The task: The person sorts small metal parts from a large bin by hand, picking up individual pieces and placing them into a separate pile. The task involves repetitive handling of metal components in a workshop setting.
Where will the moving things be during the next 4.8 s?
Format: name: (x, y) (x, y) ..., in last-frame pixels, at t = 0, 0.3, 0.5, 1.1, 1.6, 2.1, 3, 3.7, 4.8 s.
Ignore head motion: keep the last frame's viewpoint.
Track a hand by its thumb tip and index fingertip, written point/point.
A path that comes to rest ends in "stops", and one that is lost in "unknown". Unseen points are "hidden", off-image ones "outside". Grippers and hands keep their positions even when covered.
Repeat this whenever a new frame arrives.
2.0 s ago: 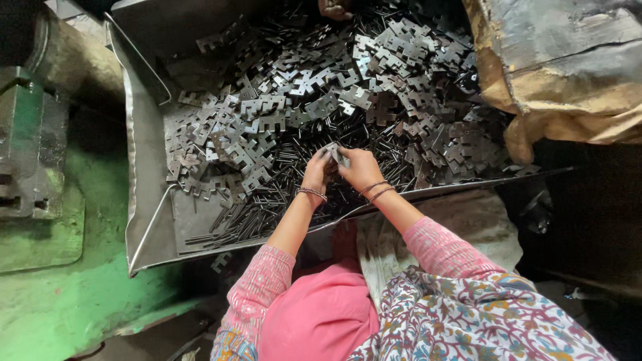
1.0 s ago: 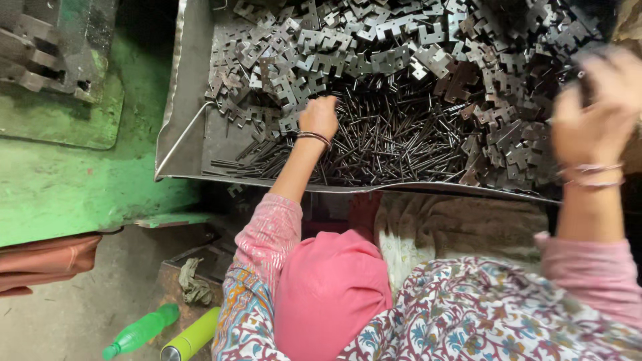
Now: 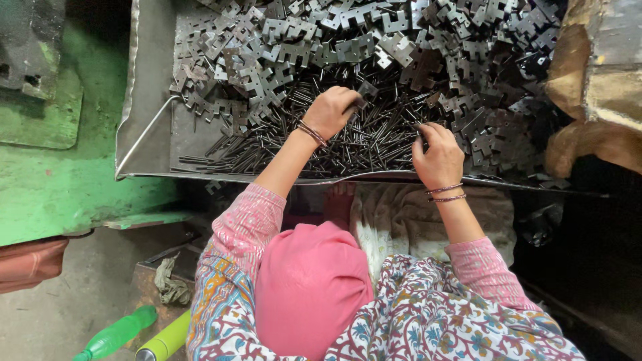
notched metal hinge plate: (363, 94) (371, 117) (375, 130) (358, 109) (359, 110) (356, 105) (353, 104) (351, 104) (362, 91)
notched metal hinge plate: hidden hidden hidden hidden hidden (440, 96) (373, 128) (370, 133) (369, 94)
left hand: (357, 108)/(359, 100) (361, 128)/(367, 125) (364, 132)/(365, 129) (360, 102)/(363, 100) (365, 116)/(363, 100) (365, 114)/(358, 98) (358, 104)/(355, 94) (352, 96)/(353, 90) (361, 94)/(368, 86)
right hand: (419, 138)/(420, 126) (420, 136)/(422, 125) (423, 136)/(423, 124) (427, 134)/(426, 122) (460, 116)/(470, 103) (429, 117)/(426, 100) (371, 129)/(381, 132) (381, 141)/(384, 137) (368, 110)/(373, 90)

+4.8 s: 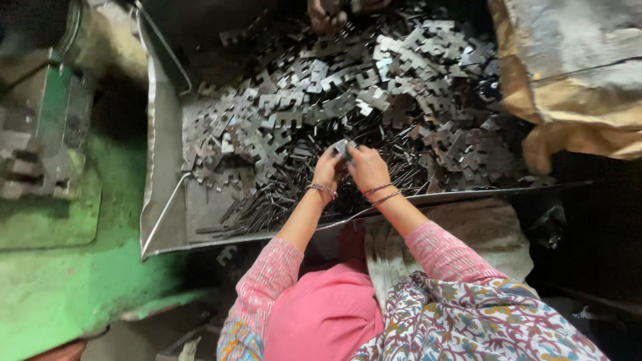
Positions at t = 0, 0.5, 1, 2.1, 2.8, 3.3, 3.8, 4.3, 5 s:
notched metal hinge plate: (340, 149) (529, 19) hidden hidden hidden hidden hidden hidden hidden
notched metal hinge plate: (346, 150) (532, 23) hidden hidden hidden hidden hidden hidden hidden
notched metal hinge plate: hidden hidden hidden (322, 146) hidden hidden (344, 158) (347, 164) (351, 167)
left hand: (340, 152)/(344, 144) (343, 147)/(353, 147) (343, 157)/(346, 153) (318, 158)/(318, 151) (327, 180)/(323, 182) (323, 183)/(325, 178) (346, 162)/(345, 163) (349, 159)/(352, 157) (344, 162)/(347, 154)
right hand: (348, 163)/(348, 146) (527, 33)/(531, 23) unknown

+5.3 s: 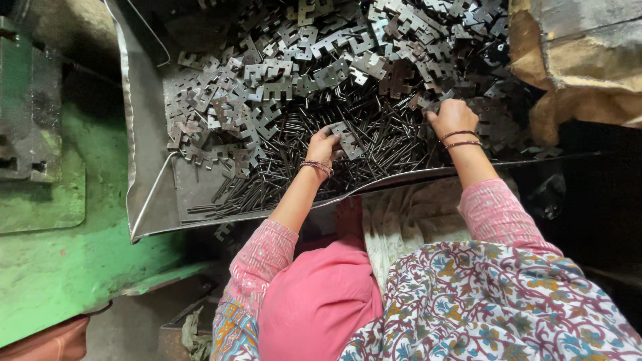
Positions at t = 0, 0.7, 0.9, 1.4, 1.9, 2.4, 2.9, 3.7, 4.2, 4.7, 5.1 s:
notched metal hinge plate: (345, 139) (345, 139) (345, 139) (340, 137) (340, 138) (340, 137) (343, 124) hidden hidden hidden hidden
notched metal hinge plate: (429, 106) (422, 104) (386, 121) (362, 130) (355, 125) (347, 138) (349, 127) hidden hidden hidden hidden
notched metal hinge plate: hidden hidden hidden hidden hidden hidden hidden hidden hidden (213, 166) (239, 163)
left hand: (339, 133)/(343, 125) (338, 131)/(344, 125) (337, 131)/(342, 125) (332, 130)/(338, 122) (330, 126)/(338, 123) (336, 129)/(340, 122) (336, 122)/(342, 114) (335, 131)/(341, 127) (221, 171)/(219, 169) (228, 175)/(214, 176) (286, 147)/(290, 140)
right hand: (429, 113)/(446, 114) (424, 113)/(430, 105) (397, 117)/(400, 111) (364, 138)/(375, 122) (361, 138)/(356, 113) (352, 141)/(343, 121) (353, 136)/(350, 116) unknown

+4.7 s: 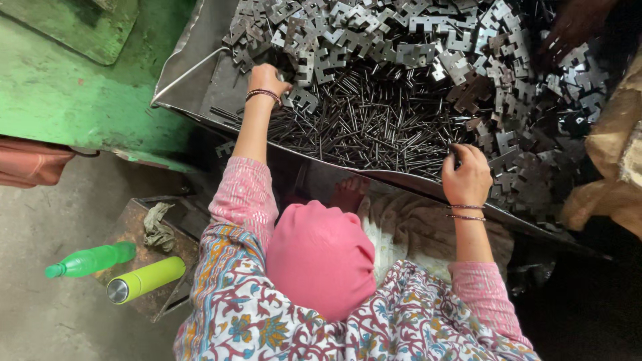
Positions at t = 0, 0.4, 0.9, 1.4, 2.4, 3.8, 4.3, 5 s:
notched metal hinge plate: (282, 72) (308, 84) (343, 100) (381, 118) (417, 121) (420, 129) (418, 128) (412, 124)
dark notched hinge plate: hidden hidden hidden hidden hidden (474, 130) (446, 107) (420, 128)
left hand: (289, 89)/(277, 82) (360, 97)/(368, 93) (348, 134)/(351, 133) (386, 119)/(385, 110) (421, 127)/(424, 121) (419, 122)/(423, 117) (413, 117)/(420, 115) (411, 113)/(422, 118)
right hand: (452, 152)/(453, 146) (452, 151)/(452, 145) (452, 150)/(452, 143) (450, 151)/(452, 144) (432, 137)/(437, 129) (483, 133)/(490, 122) (458, 114)/(462, 105) (430, 116)/(423, 103)

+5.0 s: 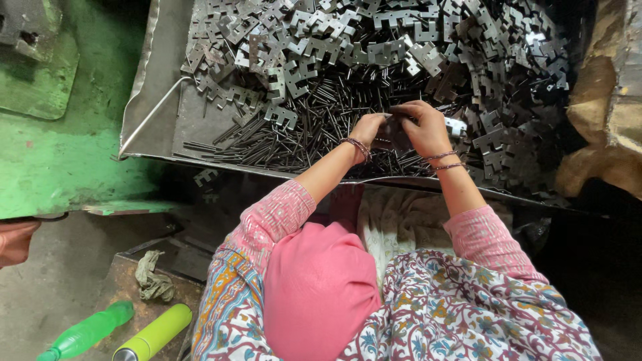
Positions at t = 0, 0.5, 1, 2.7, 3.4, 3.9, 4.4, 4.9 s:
shiny notched hinge plate: (454, 127) (454, 127) (454, 127) (454, 127) (454, 127) (454, 127) (444, 112) (444, 109)
left hand: (385, 116)/(397, 119) (389, 115)/(397, 114) (386, 112)/(396, 111) (257, 97)/(257, 95) (356, 122)/(357, 123) (364, 122)/(366, 123) (381, 112)/(382, 112) (386, 123)/(383, 112)
right hand: (405, 119)/(396, 108) (429, 118)/(421, 94) (399, 137)/(406, 111) unknown

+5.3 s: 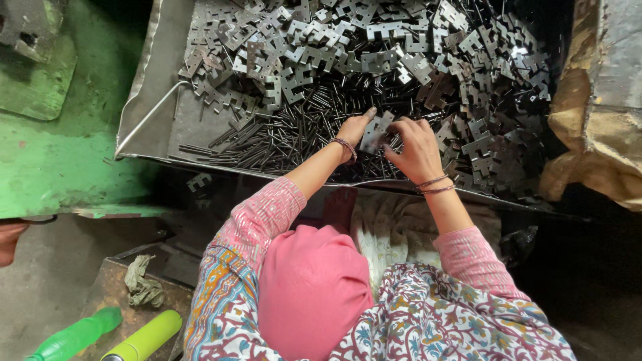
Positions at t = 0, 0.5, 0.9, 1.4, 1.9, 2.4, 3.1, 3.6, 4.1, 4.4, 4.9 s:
notched metal hinge plate: hidden hidden hidden hidden hidden (366, 128) (374, 132) (380, 134) (376, 132) (372, 114) (373, 124)
left hand: (373, 109)/(374, 125) (377, 123)/(383, 123) (379, 126)/(386, 123) (278, 93)/(278, 83) (264, 100)/(257, 79) (354, 128)/(362, 125) (348, 131)/(353, 131) (382, 143)/(384, 136) (379, 136)/(382, 131) (381, 120)/(380, 111) (379, 115)/(381, 116)
right hand: (388, 145)/(392, 130) (374, 145)/(385, 121) (380, 141)/(380, 118) unknown

